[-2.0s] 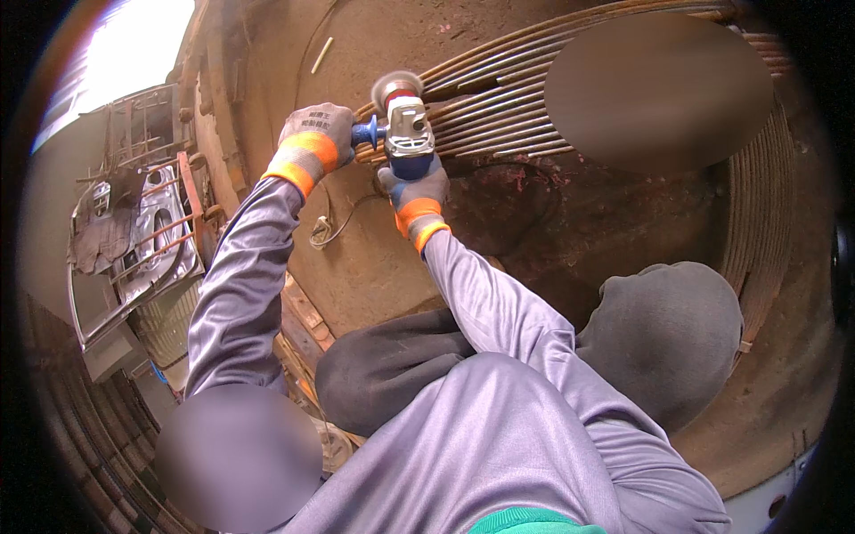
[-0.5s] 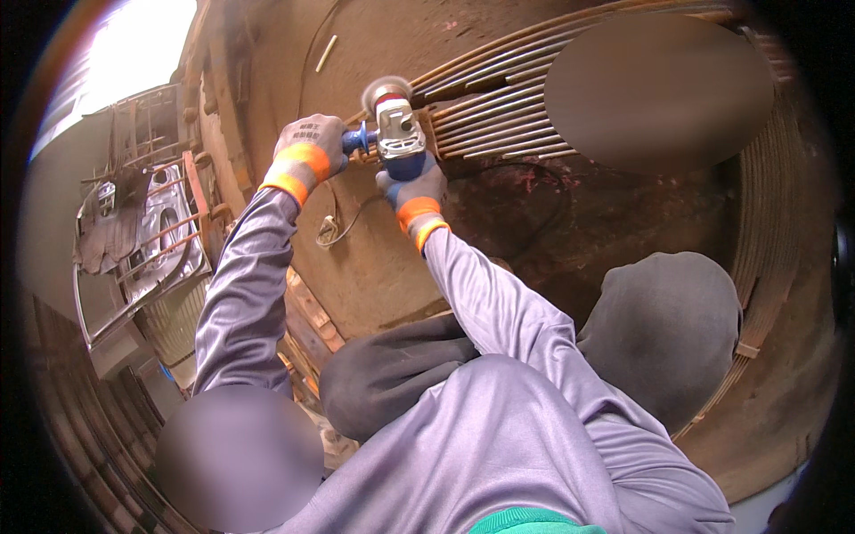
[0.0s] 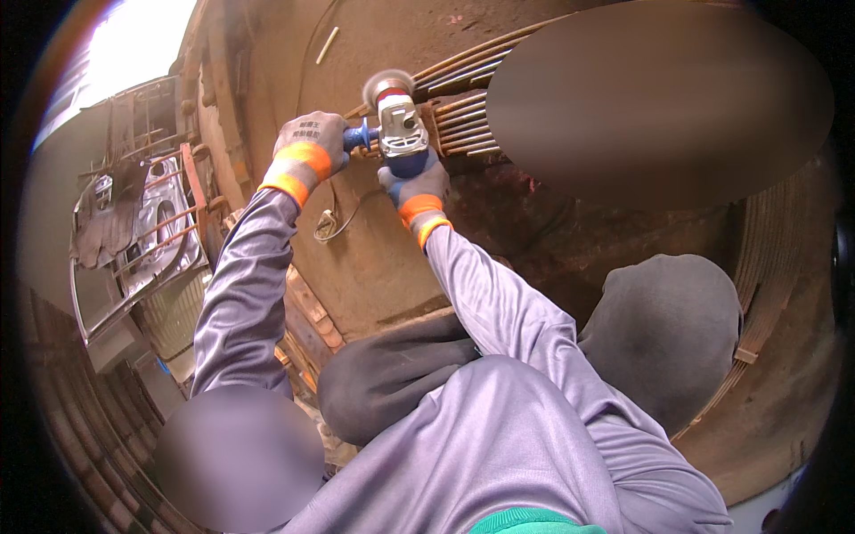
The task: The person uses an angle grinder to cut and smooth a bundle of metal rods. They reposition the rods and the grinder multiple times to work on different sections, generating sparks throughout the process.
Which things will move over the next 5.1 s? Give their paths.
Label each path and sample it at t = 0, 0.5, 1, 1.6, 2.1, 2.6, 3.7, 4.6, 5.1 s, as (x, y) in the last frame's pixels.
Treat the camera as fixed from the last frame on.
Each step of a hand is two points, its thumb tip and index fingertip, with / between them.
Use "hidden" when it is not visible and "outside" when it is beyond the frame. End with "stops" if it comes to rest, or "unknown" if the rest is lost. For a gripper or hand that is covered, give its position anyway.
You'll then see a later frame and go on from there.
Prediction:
blue and silver angle grinder: (401, 131) (403, 127) (404, 125) (403, 125) (406, 122) (410, 119) (413, 114) (416, 111) (421, 109)
left hand: (337, 152)/(339, 143) (339, 148)/(339, 141) (329, 140)/(330, 132) (334, 142)/(336, 135) (335, 135)/(338, 127) (335, 131)/(336, 125) (333, 125)/(336, 120) (333, 125)/(332, 114) (333, 122)/(332, 112)
right hand: (381, 172)/(404, 151) (384, 166)/(407, 150) (378, 169)/(399, 152) (381, 165)/(401, 150) (380, 161)/(400, 147) (381, 156)/(400, 134) stops

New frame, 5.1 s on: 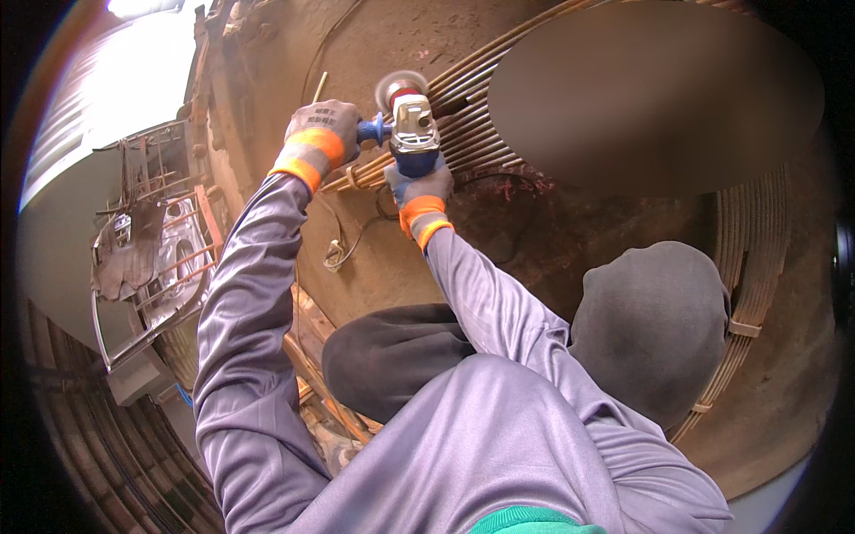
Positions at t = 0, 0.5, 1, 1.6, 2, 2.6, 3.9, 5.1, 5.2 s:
left hand: (349, 142)/(346, 135) (349, 137)/(346, 131) (350, 140)/(346, 129) (347, 138)/(345, 126) (347, 134)/(346, 124) (343, 128)/(343, 122) stops

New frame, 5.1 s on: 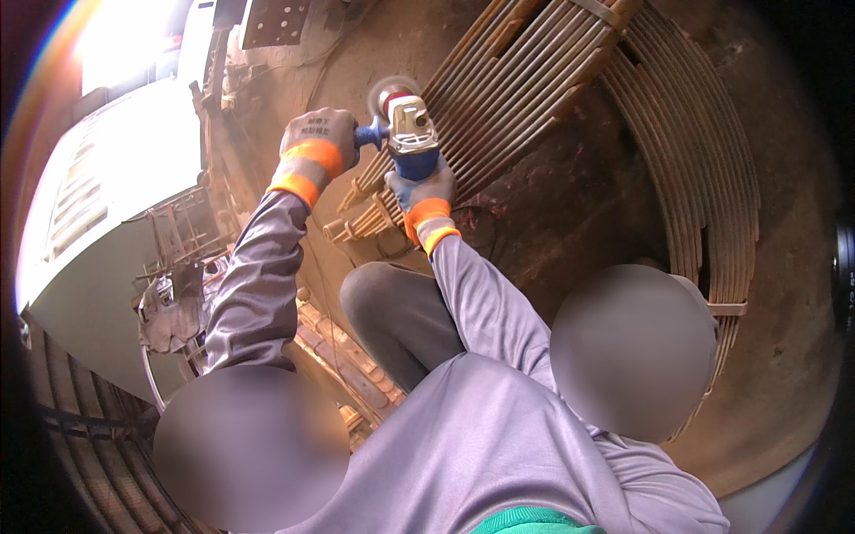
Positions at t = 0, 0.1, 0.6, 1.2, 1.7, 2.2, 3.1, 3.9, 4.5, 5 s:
blue and silver angle grinder: (410, 131) (413, 133) (411, 128) (411, 127) (414, 124) (414, 125) (416, 123) stops
left hand: (345, 144)/(346, 141) (347, 146)/(347, 143) (347, 138)/(346, 138) (346, 134)/(344, 131) (342, 130)/(342, 124) (343, 128)/(343, 123) (344, 132)/(344, 122) (351, 128)/(352, 122) (358, 126)/(361, 114) (354, 126)/(356, 113)
right hand: (385, 173)/(404, 150) (387, 174)/(407, 152) (383, 166)/(403, 149) (383, 165)/(400, 149) (379, 162)/(398, 149) (382, 163)/(404, 148) (382, 166)/(401, 152) (389, 162)/(403, 153) (389, 158)/(419, 139) (389, 153)/(411, 145)

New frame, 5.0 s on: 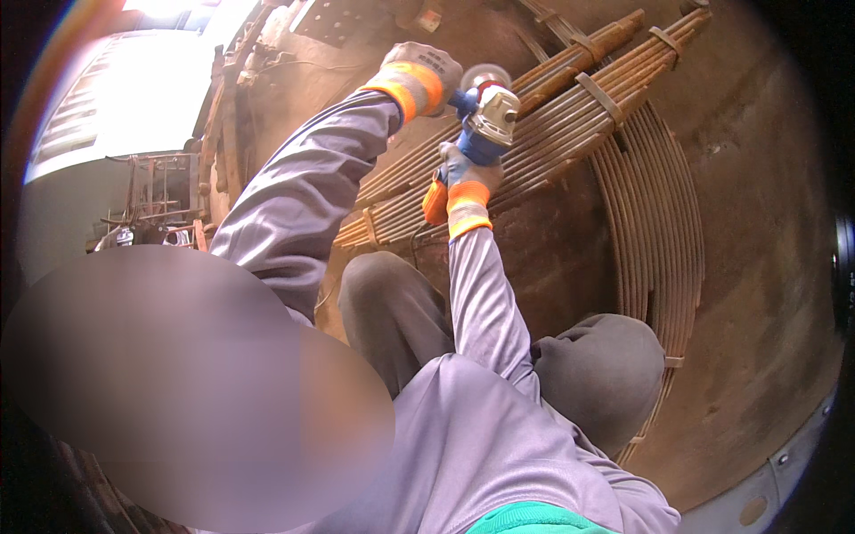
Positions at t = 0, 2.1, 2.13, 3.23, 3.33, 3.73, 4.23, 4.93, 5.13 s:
left hand: (432, 99)/(434, 90) (429, 91)/(427, 86) (429, 92)/(426, 86) (434, 81)/(432, 73) stops

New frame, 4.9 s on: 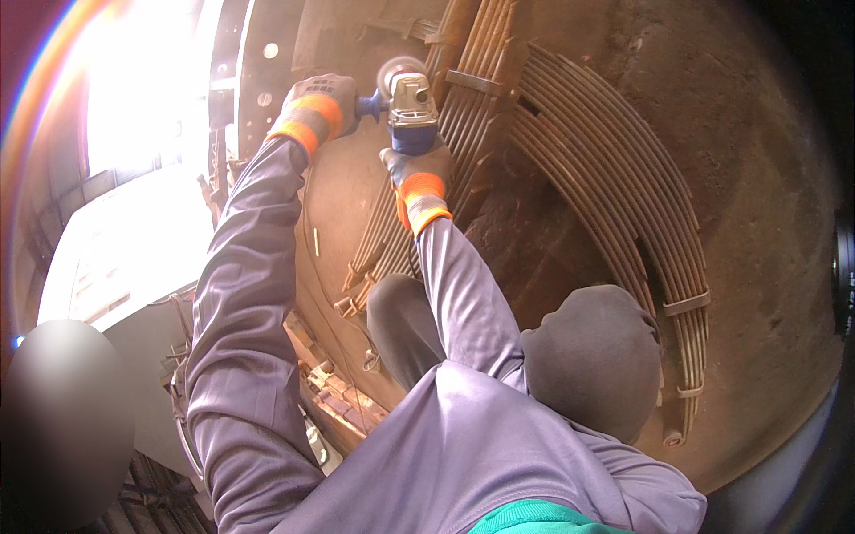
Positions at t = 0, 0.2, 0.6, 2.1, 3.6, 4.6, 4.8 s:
blue and silver angle grinder: (412, 105) (410, 105) (411, 104) (414, 102) (400, 161) (420, 197) (443, 139)
left hand: (344, 113)/(340, 108) (343, 112)/(339, 107) (342, 110)/(338, 106) (345, 108)/(341, 100) (343, 170)/(344, 160) (416, 246)/(423, 244) (433, 201)/(441, 201)
right hand: (387, 150)/(405, 136) (383, 152)/(402, 138) (382, 150)/(401, 137) (381, 149)/(400, 138) (386, 204)/(401, 190) (434, 230)/(444, 199) (457, 185)/(476, 150)

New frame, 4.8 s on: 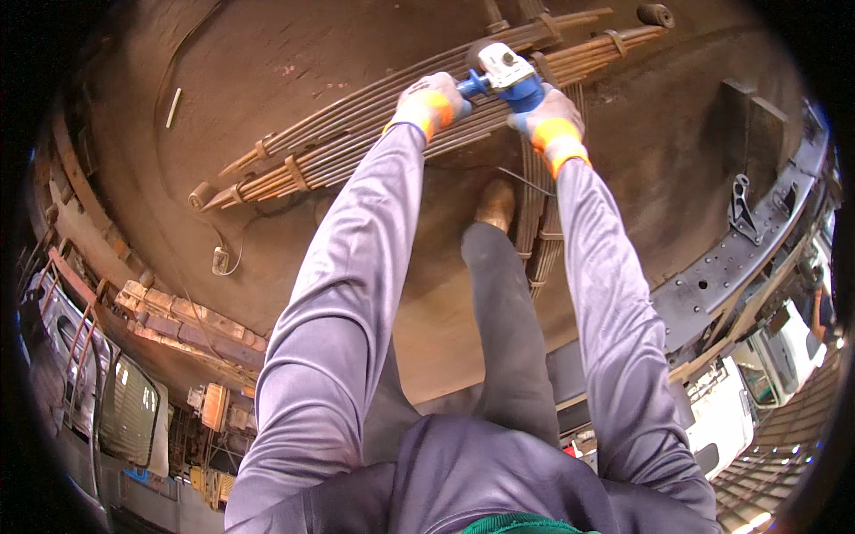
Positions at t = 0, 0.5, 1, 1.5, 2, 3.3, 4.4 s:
blue and silver angle grinder: (508, 73) (463, 62) (434, 85) (521, 44) (359, 153) (398, 141) (434, 102)
left hand: (457, 106)/(447, 103) (424, 101)/(410, 92) (393, 120)/(375, 114) (470, 78)/(454, 68) (341, 199)/(329, 194) (374, 180)/(366, 177) (406, 147)/(394, 142)
right hand: (512, 119)/(527, 100) (490, 107)/(501, 86) (454, 128)/(465, 107) (523, 92)/(537, 77) (389, 194)/(398, 168) (425, 176)/(433, 148) (451, 146)/(465, 119)

